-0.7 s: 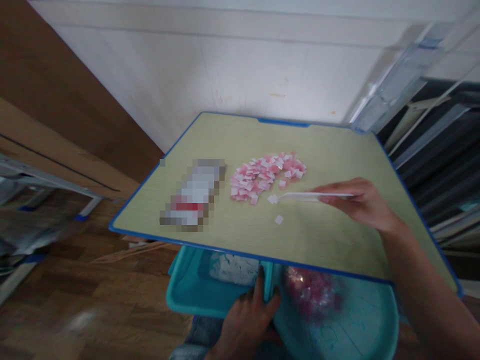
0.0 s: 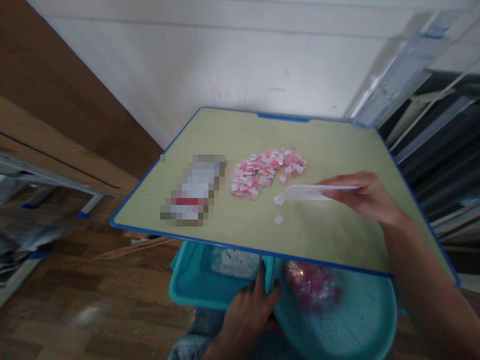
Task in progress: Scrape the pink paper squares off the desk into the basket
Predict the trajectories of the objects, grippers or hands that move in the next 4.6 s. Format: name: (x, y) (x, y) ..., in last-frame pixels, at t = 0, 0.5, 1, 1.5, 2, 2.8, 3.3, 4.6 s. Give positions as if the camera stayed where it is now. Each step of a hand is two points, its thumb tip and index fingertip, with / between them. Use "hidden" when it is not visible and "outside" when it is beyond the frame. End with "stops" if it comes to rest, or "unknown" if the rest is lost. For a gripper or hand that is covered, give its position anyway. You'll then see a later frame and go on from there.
white plastic scraper: (317, 191) (309, 206) (306, 204) (295, 213) (286, 226) (291, 210) (284, 219) (308, 190)
white paper square: (280, 200) (270, 214) (259, 223) (249, 231) (247, 232) (247, 232) (240, 242) hidden
right hand: (326, 196)/(317, 191) (322, 208)/(311, 204) (315, 202)/(306, 194) (303, 205)/(296, 198) (292, 216)/(285, 210) (297, 203)/(291, 197) (290, 210)/(284, 205) (316, 185)/(312, 177)

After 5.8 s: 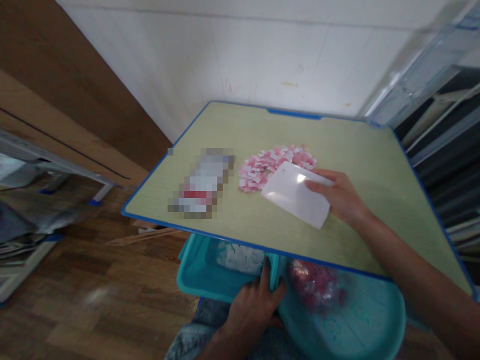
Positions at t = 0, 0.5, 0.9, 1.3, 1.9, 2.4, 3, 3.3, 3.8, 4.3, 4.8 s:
white plastic scraper: (297, 194) (330, 186) (330, 188) (304, 214) (292, 225) (309, 200) (340, 179) (346, 185) (348, 183) (334, 189) (334, 208)
white paper square: hidden (283, 195) (283, 195) (258, 234) (251, 245) hidden hidden hidden hidden hidden hidden
small bunch of pink paper squares: hidden hidden hidden hidden hidden hidden (297, 199) (297, 199) (297, 199) (299, 214) (314, 238)
right hand: (305, 184)/(304, 176) (336, 177)/(335, 171) (336, 178)/(333, 170) (306, 202)/(301, 194) (295, 212)/(289, 206) (317, 189)/(314, 180) (346, 171)/(345, 165) (351, 173)/(350, 168) (354, 174)/(352, 169) (343, 184)/(337, 179) (341, 199)/(333, 194)

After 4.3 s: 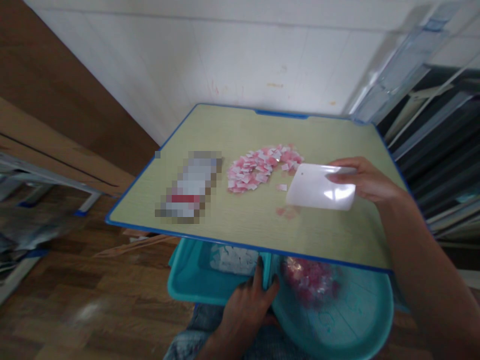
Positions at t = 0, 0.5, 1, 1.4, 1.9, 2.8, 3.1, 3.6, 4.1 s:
white plastic scraper: (321, 186) (320, 204) (313, 186) (317, 207) (301, 213) (319, 215) (321, 229) (332, 258) (323, 182)
white paper square: (283, 187) (283, 187) (283, 187) (283, 187) (283, 187) (283, 187) (283, 187) (283, 187) (286, 196)
small bunch of pink paper squares: (287, 212) (302, 234) (305, 237) (306, 239) (311, 241) (324, 248) (329, 254) hidden hidden
right hand: (328, 181)/(324, 175) (327, 195)/(319, 190) (320, 180)/(314, 174) (323, 200)/(312, 194) (312, 206)/(298, 201) (325, 206)/(311, 199) (328, 219)/(313, 215) (342, 243)/(323, 239) (330, 177)/(325, 172)

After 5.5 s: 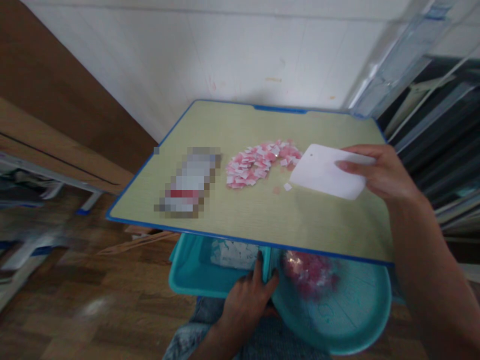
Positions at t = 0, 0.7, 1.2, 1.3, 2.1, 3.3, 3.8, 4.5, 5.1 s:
white plastic scraper: (331, 171) (298, 198) (281, 212) (283, 209) (316, 173) (322, 161) (320, 164) (317, 167) (309, 173)
white paper square: (287, 187) (259, 219) (245, 241) (245, 241) hidden hidden hidden hidden hidden
right hand: (336, 166)/(334, 161) (304, 190)/(298, 184) (287, 205)/(280, 198) (288, 203)/(281, 197) (324, 170)/(322, 165) (332, 164)/(326, 162) (330, 167)/(325, 164) (328, 170)/(324, 166) (319, 175)/(313, 171)

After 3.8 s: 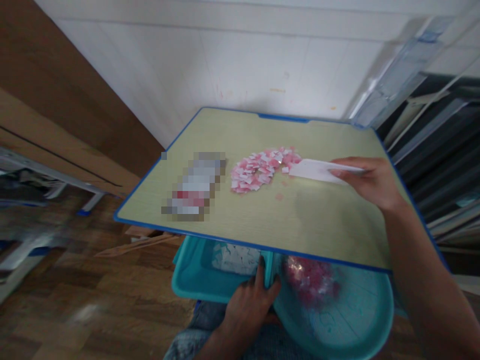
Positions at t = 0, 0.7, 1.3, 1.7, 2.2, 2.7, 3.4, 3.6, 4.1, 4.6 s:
white plastic scraper: (323, 171) (320, 175) (311, 180) (304, 179) (301, 183) (295, 190) (308, 216) (330, 220) (331, 172) (310, 200)
small bunch of pink paper squares: hidden hidden (286, 201) (286, 201) (286, 201) (286, 201) (286, 201) (286, 201) (286, 201) (317, 227)
right hand: (332, 175)/(327, 172) (330, 177)/(326, 174) (322, 182)/(316, 178) (313, 184)/(304, 179) (308, 186)/(299, 182) (302, 193)/(290, 190) (324, 210)/(318, 221) (346, 212)/(338, 220) (338, 173)/(336, 168) (318, 199)/(311, 193)

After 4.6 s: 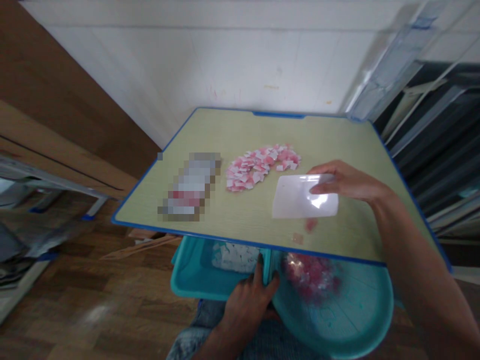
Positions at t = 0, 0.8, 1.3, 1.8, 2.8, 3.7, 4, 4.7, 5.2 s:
white plastic scraper: (305, 196) (319, 240) (315, 216) (332, 147) (325, 161) (332, 176) (326, 182) (330, 176) (333, 181)
rectangular teal basket: (221, 267) (220, 268) (220, 267) (220, 267) (220, 267) (221, 270) (219, 271) (215, 272) (214, 277)
round teal basin: (331, 297) (331, 297) (331, 298) (331, 296) (331, 296) (333, 298) (331, 300) (323, 296) (322, 302)
small bunch of pink paper squares: (311, 223) (334, 249) hidden hidden hidden hidden hidden hidden hidden
left hand: (271, 318)/(277, 275) (271, 320)/(277, 275) (271, 319)/(277, 274) (272, 322)/(277, 275) (273, 321)/(277, 275) (272, 322)/(277, 276) (271, 321)/(277, 275) (267, 319)/(273, 280) (262, 341)/(271, 292)
right hand: (312, 195)/(306, 189) (323, 230)/(313, 228) (323, 210)/(316, 207) (341, 160)/(343, 151) (334, 162)/(330, 160) (343, 175)/(341, 171) (338, 184)/(333, 180) (341, 178)/(339, 175) (340, 181)/(338, 176)

